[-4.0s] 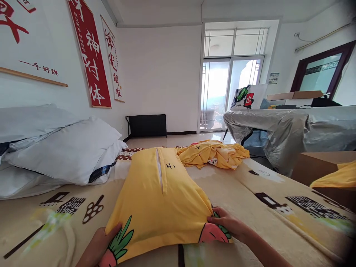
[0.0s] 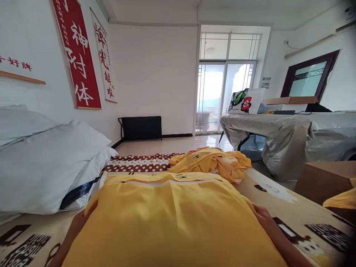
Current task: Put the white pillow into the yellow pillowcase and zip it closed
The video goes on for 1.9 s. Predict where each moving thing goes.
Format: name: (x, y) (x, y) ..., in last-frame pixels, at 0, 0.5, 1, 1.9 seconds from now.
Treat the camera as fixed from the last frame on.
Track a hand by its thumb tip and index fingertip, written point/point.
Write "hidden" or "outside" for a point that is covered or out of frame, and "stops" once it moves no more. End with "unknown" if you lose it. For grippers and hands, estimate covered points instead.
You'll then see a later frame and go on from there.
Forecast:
pillow in yellow pillowcase: (170, 219) (163, 231) (163, 229) (156, 216)
right hand: (239, 205)/(232, 207) (255, 239)/(251, 239) (193, 173)/(192, 170) (214, 186)/(212, 181)

